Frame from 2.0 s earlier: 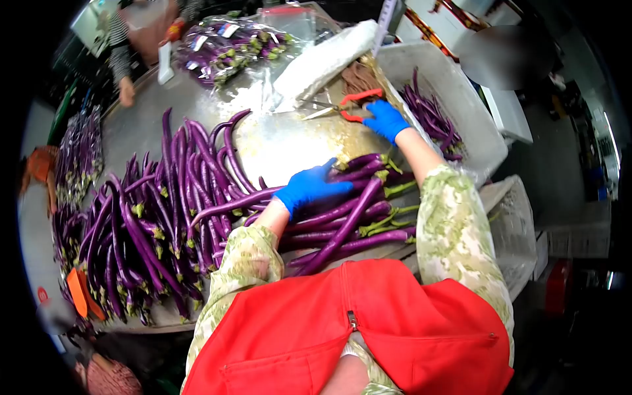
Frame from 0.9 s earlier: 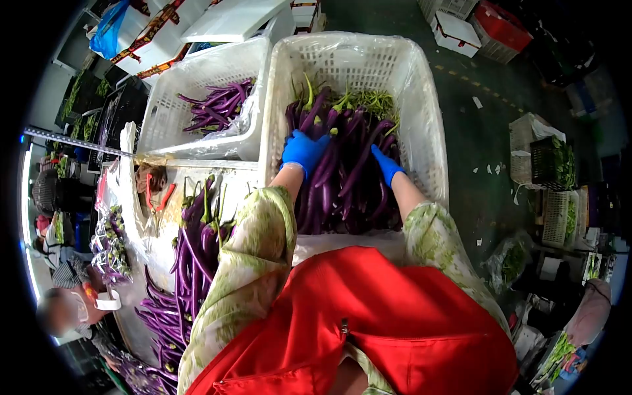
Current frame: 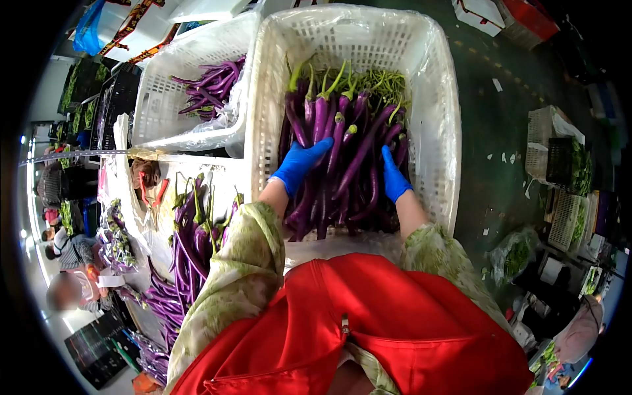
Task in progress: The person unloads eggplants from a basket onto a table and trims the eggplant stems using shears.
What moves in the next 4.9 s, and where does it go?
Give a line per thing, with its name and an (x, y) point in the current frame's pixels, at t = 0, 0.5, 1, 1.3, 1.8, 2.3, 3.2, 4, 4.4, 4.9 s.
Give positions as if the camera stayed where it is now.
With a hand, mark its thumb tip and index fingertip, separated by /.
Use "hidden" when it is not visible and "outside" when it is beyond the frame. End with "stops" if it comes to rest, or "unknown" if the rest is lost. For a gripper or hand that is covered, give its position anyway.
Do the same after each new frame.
large bunch of purple eggplants: (343, 158) (335, 153) (334, 147) (331, 158) (296, 200) (157, 333) (178, 284) (163, 286) (163, 286) hidden
handful of purple eggplants: hidden hidden hidden hidden hidden hidden (249, 260) (221, 250) (223, 239) (180, 225)
long purple eggplant: hidden hidden hidden hidden hidden hidden hidden (212, 222) (212, 222) (187, 197)
left hand: (331, 139)/(321, 135) (309, 137)/(323, 148) (302, 133)/(324, 139) (285, 148)/(315, 142) (210, 216)/(261, 174) (94, 312)/(101, 279) (146, 267)/(142, 250) (189, 310)/(171, 302) (198, 306)/(175, 295) (168, 292)/(145, 278)
right hand: (387, 148)/(375, 156) (370, 143)/(351, 148) (371, 144)/(352, 141) (370, 157)/(359, 148) (384, 204)/(375, 186) (149, 311)/(138, 287) (192, 319)/(194, 319) (212, 243)/(214, 239) (238, 202)/(230, 184) (214, 165)/(211, 158)

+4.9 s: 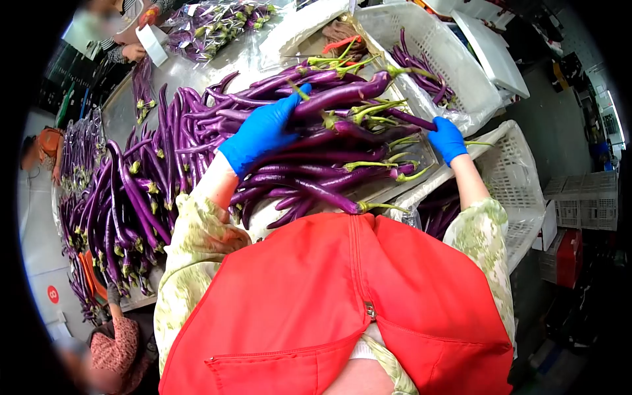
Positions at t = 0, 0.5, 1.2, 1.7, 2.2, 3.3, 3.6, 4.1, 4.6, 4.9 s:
handful of purple eggplants: (321, 104) (297, 131) (297, 131) hidden hidden hidden hidden hidden hidden hidden
long purple eggplant: (410, 118) (438, 28) (338, 130) (295, 68) (282, 132) (282, 132) (282, 132) (282, 132) hidden hidden
purple eggplant with long green stem: hidden hidden hidden hidden hidden (402, 239) (480, 291) (376, 108) hidden hidden
left hand: (293, 128)/(309, 89) (291, 191)/(308, 170) (305, 199)/(312, 176) (312, 176)/(319, 158) (299, 176)/(310, 157) (304, 193)/(324, 179) (310, 202)/(324, 182) (362, 162)/(343, 95) (284, 132)/(289, 99) (295, 148)/(289, 115)
right hand: (432, 131)/(432, 125) (469, 71)/(469, 50) (368, 115)/(366, 111) outside (424, 100)/(416, 93) (427, 219)/(422, 223) (488, 256)/(485, 263) (395, 93)/(378, 88) (319, 24)/(314, 23) (338, 46)/(338, 46)

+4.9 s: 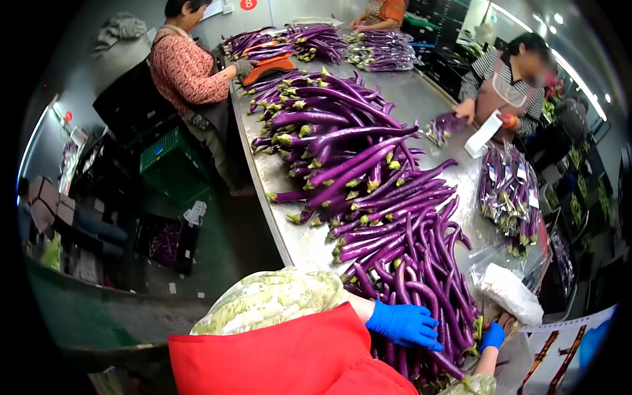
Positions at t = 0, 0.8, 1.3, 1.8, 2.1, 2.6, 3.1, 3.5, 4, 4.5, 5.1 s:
red-handled shears: (492, 342) outside outside outside outside outside outside outside outside outside outside
small bunch of long-stemmed eggplants: hidden hidden hidden (473, 319) (473, 319) (481, 330) (507, 331) (479, 294) (477, 309) (500, 352) (429, 375)
left hand: (414, 346)/(442, 345) outside/(448, 372) outside outside (422, 389)/(433, 387) (465, 339)/(475, 334) (502, 338)/(501, 325) (474, 301)/(474, 294) (469, 321)/(474, 314) (493, 369)/(513, 346) (428, 388)/(442, 374)
right hand: (491, 329)/(490, 328) outside outside/(388, 389) outside outside outside outside outside outside outside outside

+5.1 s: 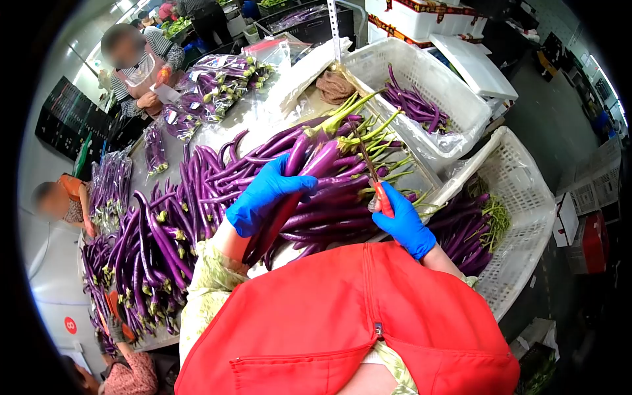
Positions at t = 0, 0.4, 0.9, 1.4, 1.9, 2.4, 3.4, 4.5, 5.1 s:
red-handled shears: (375, 183) (379, 201) (375, 195) (378, 208) (379, 206) (367, 207) (398, 186) (378, 190) (366, 197)
small bunch of long-stemmed eggplants: (293, 186) (288, 188) (304, 199) (307, 186) (312, 185) (314, 189) (227, 193) (115, 260) (119, 230)
left hand: (316, 180)/(316, 162) (308, 190)/(298, 160) (318, 210)/(308, 174) (316, 205)/(299, 173) (319, 206)/(316, 182) (318, 210)/(316, 187) (245, 189)/(212, 168) (133, 245)/(132, 246) (124, 250)/(108, 232)
right hand: (374, 215)/(374, 184) (381, 234)/(378, 209) (377, 228)/(373, 200) (387, 250)/(378, 214) (387, 242)/(373, 213) (380, 239)/(361, 211) (388, 214)/(389, 183) (371, 219)/(370, 191) (354, 220)/(353, 189)

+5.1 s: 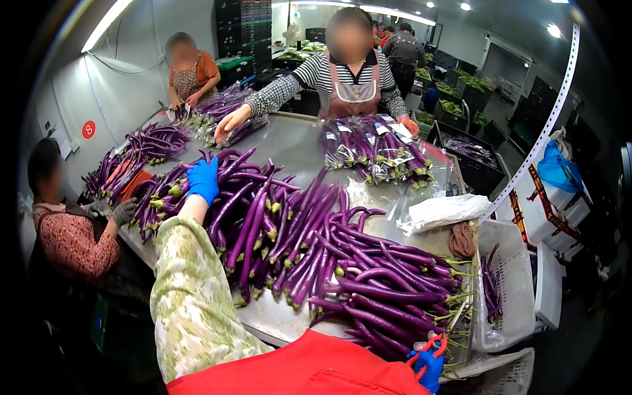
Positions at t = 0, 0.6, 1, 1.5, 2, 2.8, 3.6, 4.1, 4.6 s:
red-handled shears: (439, 344) (438, 343) (437, 340) (435, 338) (431, 332) (430, 335) (427, 335) (436, 336) (438, 339)
small bunch of long-stemmed eggplants: (225, 166) (233, 180) (239, 176) hidden hidden hidden hidden hidden hidden
left hand: (212, 182)/(215, 155) (220, 197)/(222, 166) (231, 203)/(225, 182) (311, 260)/(290, 226) (293, 255)/(280, 233) (276, 253)/(262, 233) (288, 259)/(279, 241) (297, 265)/(289, 248) (300, 268)/(295, 252)
right hand: (422, 353)/(433, 332) (421, 356)/(432, 336) (422, 352)/(433, 332) (419, 353)/(430, 332) (410, 350)/(426, 328) (411, 353)/(425, 332) (409, 351)/(423, 333) (417, 349)/(431, 333) (419, 350)/(430, 337)

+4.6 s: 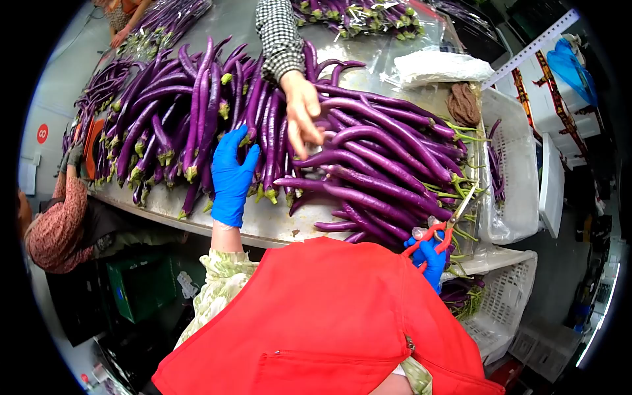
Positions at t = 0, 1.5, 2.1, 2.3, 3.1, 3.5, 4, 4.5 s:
red-handled shears: (444, 228) (450, 232) (444, 234) (445, 229) (448, 232) (477, 239) stops
left hand: (255, 147)/(245, 127) (259, 152)/(249, 132) (261, 154)/(251, 131) (259, 154)/(253, 133) stops
right hand: (422, 243)/(434, 223) (427, 243)/(442, 226) (421, 243)/(441, 222) (424, 240)/(441, 220) (425, 239)/(446, 222) (455, 244)/(472, 232) stops

